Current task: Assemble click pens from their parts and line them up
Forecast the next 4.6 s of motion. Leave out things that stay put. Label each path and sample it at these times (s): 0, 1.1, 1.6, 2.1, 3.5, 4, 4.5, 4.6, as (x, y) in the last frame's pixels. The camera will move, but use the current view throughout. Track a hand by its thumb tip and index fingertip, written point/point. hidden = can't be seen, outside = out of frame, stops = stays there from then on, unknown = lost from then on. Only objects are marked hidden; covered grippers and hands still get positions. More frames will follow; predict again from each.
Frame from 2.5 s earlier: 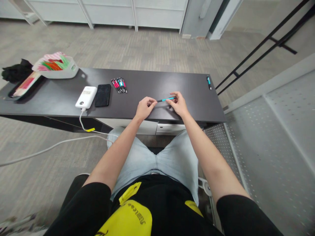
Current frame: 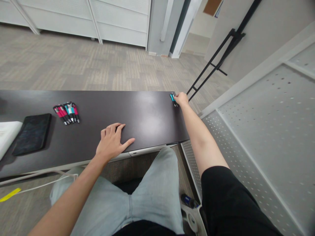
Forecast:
teal click pen barrel: (69, 112) (69, 112) (71, 111) (73, 110) (89, 94) (131, 126) (125, 132) (124, 132)
black pen grip section: hidden hidden hidden hidden (103, 101) (138, 115) (123, 125) (123, 125)
left hand: (131, 135)/(128, 123) (135, 135)/(130, 124) (90, 117)/(79, 103) (85, 122)/(81, 99) (87, 85)/(76, 84) (136, 126)/(126, 126) (123, 118)/(125, 120) (122, 117)/(124, 121)
right hand: (175, 99)/(174, 98) (148, 107)/(148, 107) (132, 122)/(133, 123) (130, 122)/(133, 124) (128, 122)/(131, 124) (127, 115)/(127, 124) (121, 124)/(127, 133) (122, 126)/(126, 133)

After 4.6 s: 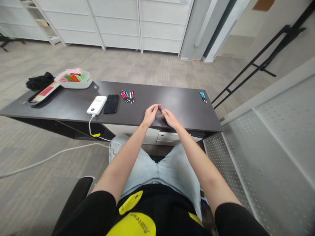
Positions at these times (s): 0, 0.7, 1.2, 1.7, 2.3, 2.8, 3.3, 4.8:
teal click pen barrel: (162, 112) (164, 112) (165, 112) (165, 113) (166, 111) (166, 110) (168, 108) (166, 112)
black pen grip section: (159, 109) (161, 109) (160, 109) (160, 110) (161, 108) (161, 106) (165, 104) (161, 107)
left hand: (160, 103)/(161, 106) (159, 103)/(160, 105) (159, 106)/(158, 107) (158, 104)/(157, 107) (146, 108)/(147, 107) (156, 109)/(155, 104) (168, 101)/(167, 104) (165, 102)/(159, 108)

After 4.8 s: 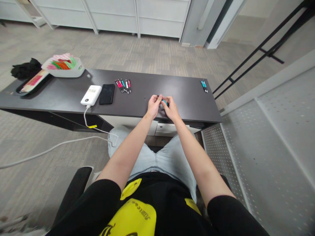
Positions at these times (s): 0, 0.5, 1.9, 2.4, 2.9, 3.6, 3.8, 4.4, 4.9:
black pen grip section: (159, 98) (159, 98) (148, 96) (152, 97) (148, 98) (149, 97) (147, 98) stops
left hand: (163, 91)/(157, 98) (162, 92)/(157, 99) (150, 100)/(149, 100) (151, 102)/(149, 101) (147, 105)/(151, 98) (148, 103)/(152, 98) (149, 103)/(152, 98) (149, 104)/(150, 95) (151, 101)/(151, 102)

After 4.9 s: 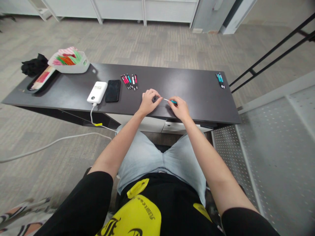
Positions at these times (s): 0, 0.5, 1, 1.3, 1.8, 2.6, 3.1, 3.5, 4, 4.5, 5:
teal click pen barrel: (174, 102) (174, 102) (174, 102) (174, 102) (174, 101) (176, 98) (176, 98) (176, 99) (174, 97) (172, 96) (167, 90)
white ink refill: (166, 100) (167, 100) (166, 100) (166, 100) (168, 99) (160, 101) (163, 99) (160, 96) stops
left hand: (158, 98)/(159, 99) (157, 96)/(156, 97) (159, 97)/(156, 98) (158, 98)/(156, 97) (158, 100)/(159, 92) (151, 100)/(151, 102) (155, 103)/(155, 105) (158, 101)/(158, 103) (153, 98)/(153, 101) (144, 95)/(144, 97) (146, 96)/(147, 99)
right hand: (167, 101)/(167, 103) (168, 101)/(167, 103) (168, 102)/(167, 103) (168, 101)/(167, 103) (169, 100)/(168, 102) (170, 99)/(173, 95) (170, 99)/(173, 96) (170, 100)/(171, 97) (173, 98)/(170, 97) (170, 98)/(169, 96) (166, 95)/(164, 94)

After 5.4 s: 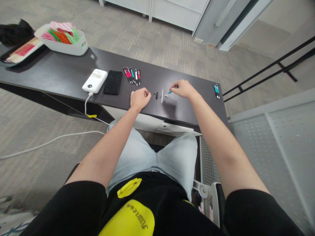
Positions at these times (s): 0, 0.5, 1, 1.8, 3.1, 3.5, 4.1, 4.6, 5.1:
teal click pen barrel: (172, 90) (175, 98) (169, 98) (168, 98) (168, 99) (167, 100) (190, 89) (166, 97) (162, 99)
small white click plunger: (166, 96) (166, 96) (166, 96) (166, 96) (166, 96) (164, 91) (159, 98) stops
left hand: (147, 94)/(148, 97) (147, 94)/(148, 97) (147, 94)/(148, 97) (147, 94)/(147, 97) (162, 95)/(162, 97) (159, 92)/(159, 93) (157, 99)/(155, 99) stops
right hand: (172, 91)/(169, 92) (176, 100)/(173, 99) (173, 100)/(169, 95) (165, 106)/(169, 90) (169, 101)/(165, 97) (166, 101)/(164, 99) (188, 87)/(185, 88) (163, 98)/(163, 96) (159, 102)/(159, 100)

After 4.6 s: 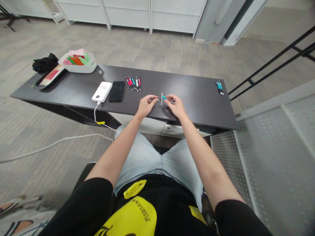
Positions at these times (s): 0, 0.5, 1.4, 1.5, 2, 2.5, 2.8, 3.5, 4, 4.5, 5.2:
teal click pen barrel: (166, 99) (162, 102) (165, 100) (165, 100) (154, 93) (155, 93) (162, 98) (162, 98) (164, 100) (161, 97) (153, 91)
white ink refill: (162, 98) (162, 98) (162, 98) (162, 98) (163, 98) (170, 99) (177, 98) (176, 94) (172, 95) (162, 88) (151, 84)
left hand: (157, 100)/(157, 100) (158, 101)/(158, 100) (162, 107)/(161, 103) (162, 105)/(161, 103) (159, 96)/(152, 97) (160, 97)/(154, 97) (160, 103)/(159, 101) (160, 103)/(160, 101) (161, 104)/(161, 102) (164, 102)/(159, 101) (157, 94)/(151, 95)
right hand: (164, 101)/(164, 99) (160, 105)/(160, 103) (160, 102)/(165, 96) (160, 102)/(165, 95) (164, 103)/(162, 103) (171, 100)/(172, 97) (182, 103)/(181, 104) (181, 99)/(182, 99) (177, 94)/(177, 95) (160, 90)/(161, 88) (159, 92)/(160, 92)

